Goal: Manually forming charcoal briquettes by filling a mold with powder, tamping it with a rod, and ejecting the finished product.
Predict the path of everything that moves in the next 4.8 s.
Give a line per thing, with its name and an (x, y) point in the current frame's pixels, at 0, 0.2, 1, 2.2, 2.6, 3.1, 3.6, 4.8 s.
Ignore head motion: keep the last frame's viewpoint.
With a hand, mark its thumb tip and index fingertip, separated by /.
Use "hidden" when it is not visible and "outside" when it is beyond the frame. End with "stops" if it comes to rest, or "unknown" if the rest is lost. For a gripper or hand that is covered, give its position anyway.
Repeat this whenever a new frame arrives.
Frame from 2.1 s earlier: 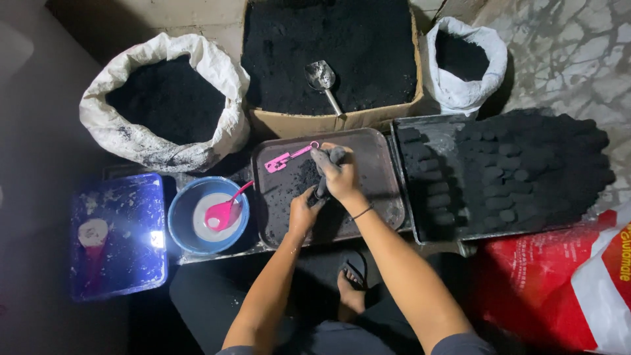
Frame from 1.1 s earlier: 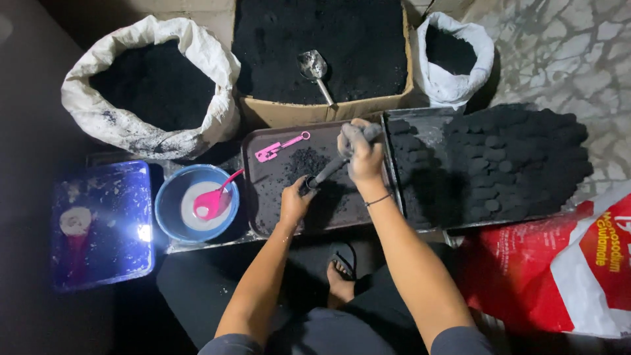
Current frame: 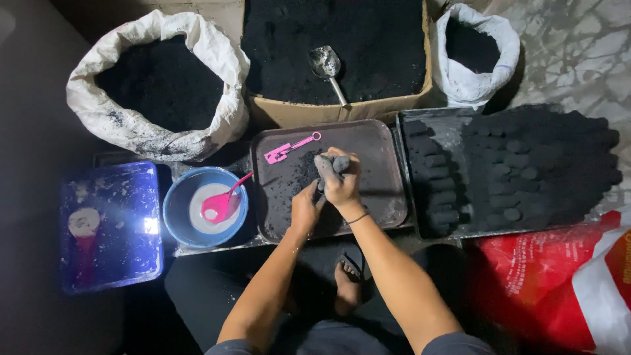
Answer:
dark tamping rod: (329, 177) (328, 177) (343, 203) (335, 177) (334, 185) (330, 177) (328, 177) (337, 176)
right hand: (321, 154)/(330, 177) (318, 151)/(329, 174) (338, 185)/(351, 209) (330, 145)/(345, 171) (323, 152)/(336, 178) (318, 143)/(329, 169) (309, 153)/(327, 174) (329, 132)/(335, 161)

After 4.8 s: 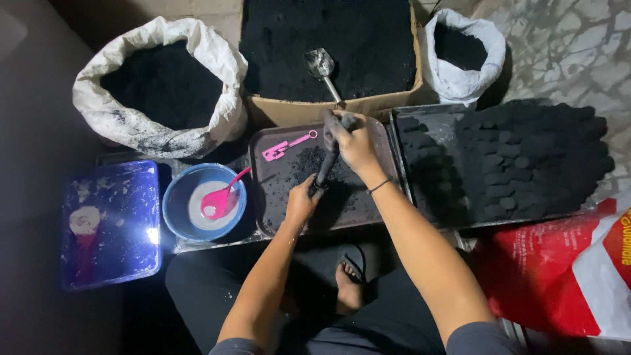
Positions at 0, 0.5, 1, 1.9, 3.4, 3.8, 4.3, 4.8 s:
dark tamping rod: (330, 157) (329, 154) (329, 150) (339, 167) (328, 154) (332, 169) (324, 160) (333, 148)
right hand: (321, 114)/(328, 143) (322, 121)/(334, 145) (322, 121)/(335, 144) (343, 142)/(354, 161) (324, 123)/(333, 144) (329, 147)/(341, 167) (312, 135)/(327, 155) (332, 123)/(346, 144)

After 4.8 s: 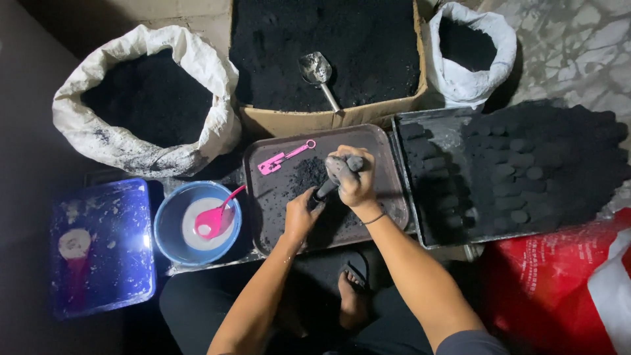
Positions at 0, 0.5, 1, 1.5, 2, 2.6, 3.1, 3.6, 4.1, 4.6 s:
dark tamping rod: (333, 181) (338, 191) (317, 197) (319, 187) (323, 180) (329, 179) (324, 183) (332, 179) (340, 181) (330, 199)
right hand: (331, 154)/(348, 176) (338, 157)/(350, 182) (293, 166)/(309, 182) (298, 158)/(320, 177) (302, 152)/(321, 171) (316, 125)/(327, 149) (311, 147)/(324, 166) (327, 147)/(341, 164) (345, 131)/(356, 152) (336, 164)/(345, 185)

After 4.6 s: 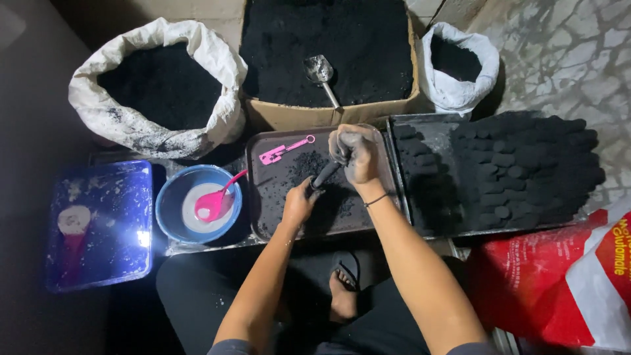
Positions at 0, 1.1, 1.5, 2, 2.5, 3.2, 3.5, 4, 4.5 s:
right hand: (340, 133)/(347, 156) (331, 129)/(339, 151) (340, 132)/(346, 151) (338, 160)/(338, 175) (334, 146)/(339, 165) (330, 148)/(337, 165) (353, 139)/(359, 158) (342, 160)/(344, 179) (329, 129)/(334, 150)

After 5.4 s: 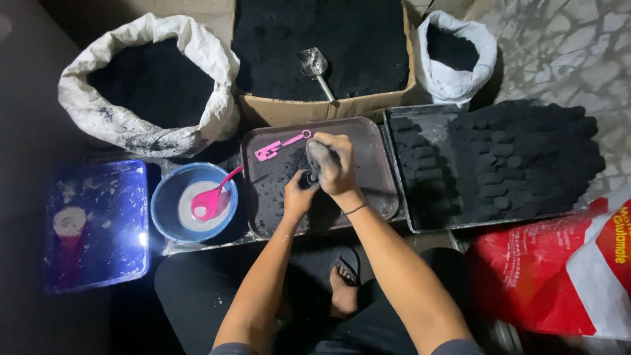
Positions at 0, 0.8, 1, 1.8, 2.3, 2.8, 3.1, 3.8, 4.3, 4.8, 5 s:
dark tamping rod: (315, 166) (309, 161) (306, 155) (316, 156) (318, 155) (318, 151) (316, 145) (337, 145) (328, 150) (333, 146) (334, 144)
right hand: (310, 139)/(319, 164) (300, 142)/(299, 148) (297, 135)/(294, 136) (311, 122)/(321, 144) (312, 110)/(322, 133) (312, 116)/(322, 139) (311, 115)/(320, 136) (347, 82)/(355, 110) (340, 105)/(341, 128) (349, 109)/(351, 134) (345, 107)/(350, 131)

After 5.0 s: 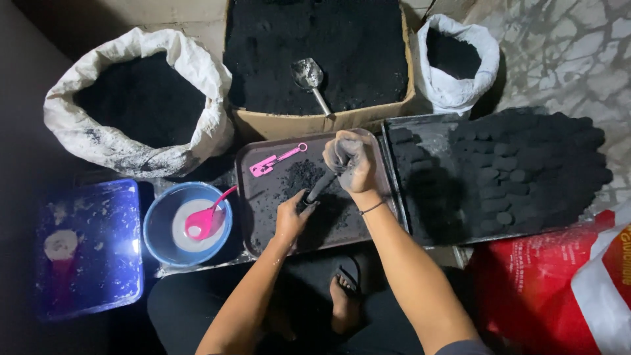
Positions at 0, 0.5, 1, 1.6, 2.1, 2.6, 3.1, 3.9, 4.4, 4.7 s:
dark tamping rod: (327, 177) (334, 188) (323, 197) (307, 186) (313, 190) (318, 205) (310, 186) (314, 187) (312, 188) (303, 192)
right hand: (338, 140)/(345, 163) (355, 135)/(359, 161) (330, 166)/(337, 183) (300, 163)/(306, 177) (317, 161)/(318, 176) (324, 178)/(329, 200) (309, 152)/(316, 174) (316, 146)/(321, 171) (309, 139)/(309, 153) (294, 150)/(304, 173)

